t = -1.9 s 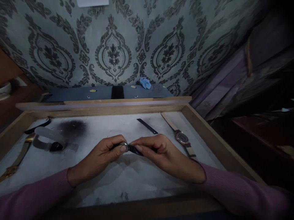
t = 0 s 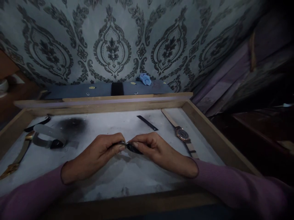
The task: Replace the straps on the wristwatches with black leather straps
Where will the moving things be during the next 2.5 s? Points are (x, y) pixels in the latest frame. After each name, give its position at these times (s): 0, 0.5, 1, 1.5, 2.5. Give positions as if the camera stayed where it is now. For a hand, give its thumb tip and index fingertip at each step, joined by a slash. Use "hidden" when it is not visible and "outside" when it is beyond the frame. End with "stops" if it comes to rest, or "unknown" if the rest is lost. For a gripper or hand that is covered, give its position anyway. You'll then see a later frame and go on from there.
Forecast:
thin metal pin tool: hidden (134, 134) (137, 135) (150, 118) (130, 145)
left hand: (126, 145)/(121, 155) (126, 141)/(124, 148) (128, 145)/(125, 150) (129, 148)/(125, 154) (128, 147)/(123, 155)
right hand: (131, 144)/(130, 155) (135, 138)/(140, 144) (136, 137)/(140, 144) (148, 120)/(147, 131) (132, 146)/(132, 159)

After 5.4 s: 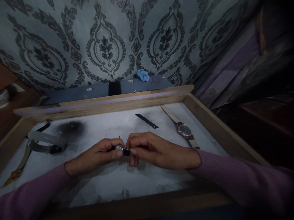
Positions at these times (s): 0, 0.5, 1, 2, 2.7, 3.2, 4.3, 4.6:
small silver wristwatch with black leather strap: (120, 149) (125, 135) (127, 133) (125, 136) (125, 137) (124, 140) (124, 137) (125, 137)
thin metal pin tool: (127, 150) (133, 135) (138, 134) (135, 137) hidden hidden hidden hidden
right hand: (129, 151)/(131, 165) (132, 137)/(137, 150) (143, 137)/(140, 150) (138, 141)/(138, 153) (136, 139)/(140, 149) (135, 141)/(140, 153) (134, 138)/(139, 151) (133, 138)/(140, 152)

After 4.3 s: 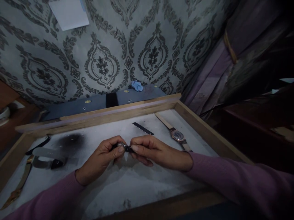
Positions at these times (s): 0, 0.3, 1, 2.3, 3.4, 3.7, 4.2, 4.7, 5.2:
small silver wristwatch with black leather strap: (122, 147) (122, 147) (122, 148) (123, 148) (123, 150) (124, 152) (124, 155) (124, 156) (127, 159)
left hand: (126, 146)/(125, 153) (126, 146)/(126, 153) (127, 148)/(126, 154) (127, 148)/(125, 154) (128, 149)/(126, 158) (128, 151)/(127, 159) (130, 156)/(127, 165) (132, 159)/(131, 164) (130, 158)/(127, 168)
right hand: (130, 147)/(136, 160) (129, 147)/(137, 160) (130, 147)/(138, 160) (129, 149)/(139, 158) (129, 152)/(141, 161) (129, 156)/(142, 162) (132, 158)/(143, 165) (133, 159)/(141, 166) (134, 161)/(138, 170)

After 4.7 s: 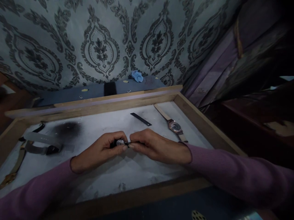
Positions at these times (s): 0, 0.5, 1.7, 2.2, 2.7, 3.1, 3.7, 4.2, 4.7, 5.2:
small silver wristwatch with black leather strap: (121, 143) (124, 146) (114, 132) (109, 128) (108, 128) (107, 129) (106, 131) (108, 133) (110, 133) (115, 139)
thin metal pin tool: hidden hidden (126, 130) (124, 125) (127, 126) (127, 128) (126, 130) (126, 131) (126, 134) (126, 139)
left hand: (129, 146)/(128, 151) (128, 145)/(124, 154) (116, 129)/(112, 135) (109, 124)/(107, 132) (109, 125)/(106, 133) (109, 127)/(104, 135) (108, 129)/(100, 137) (108, 133)/(101, 140) (112, 132)/(103, 140) (118, 139)/(112, 147)
right hand: (130, 146)/(138, 152) (131, 149)/(135, 156) (134, 129)/(132, 138) (138, 135)/(135, 137) (139, 129)/(140, 137) (138, 130)/(141, 137) (136, 131)/(139, 137) (134, 136)/(140, 140) (133, 138)/(139, 142) (130, 137)/(129, 137)

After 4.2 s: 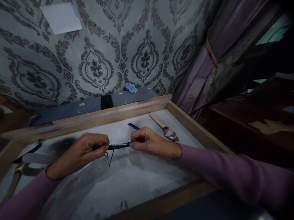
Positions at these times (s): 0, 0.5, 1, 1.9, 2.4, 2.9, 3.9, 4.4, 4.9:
small silver wristwatch with black leather strap: (106, 147) (108, 147) (113, 152) (117, 156) (117, 157) (117, 156) (118, 157) (118, 158) (119, 161)
thin metal pin tool: (123, 144) (123, 146) (124, 152) hidden hidden hidden hidden hidden hidden
left hand: (106, 147)/(99, 154) (109, 145)/(102, 154) (116, 152)/(110, 161) (124, 160)/(125, 159) (126, 159)/(125, 167) (125, 157)/(124, 164) (125, 159)/(124, 168) (126, 161)/(125, 170) (126, 163)/(124, 174)
right hand: (131, 147)/(137, 151) (130, 150)/(136, 154) (127, 149)/(126, 149) (124, 156)/(134, 165) (124, 158)/(134, 168) (125, 157)/(133, 165) (127, 159)/(133, 169) (127, 159)/(131, 168) (127, 162)/(131, 172)

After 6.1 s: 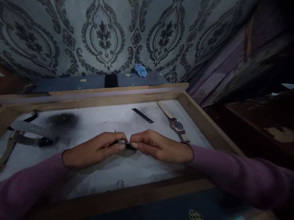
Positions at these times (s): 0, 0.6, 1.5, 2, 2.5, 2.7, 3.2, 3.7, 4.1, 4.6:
left hand: (127, 147)/(127, 154) (128, 148)/(124, 157) (130, 149)/(118, 159) (128, 147)/(120, 158) (128, 141)/(122, 153) (128, 141)/(124, 153) (129, 141)/(125, 153) (128, 145)/(121, 157) (129, 147)/(124, 159) (131, 149)/(128, 160)
right hand: (130, 146)/(136, 155) (129, 148)/(136, 157) (134, 152)/(141, 161) (130, 148)/(140, 156) (129, 144)/(139, 152) (129, 145)/(137, 152) (130, 144)/(141, 152) (129, 145)/(137, 158) (130, 148)/(139, 159) (132, 152)/(144, 157)

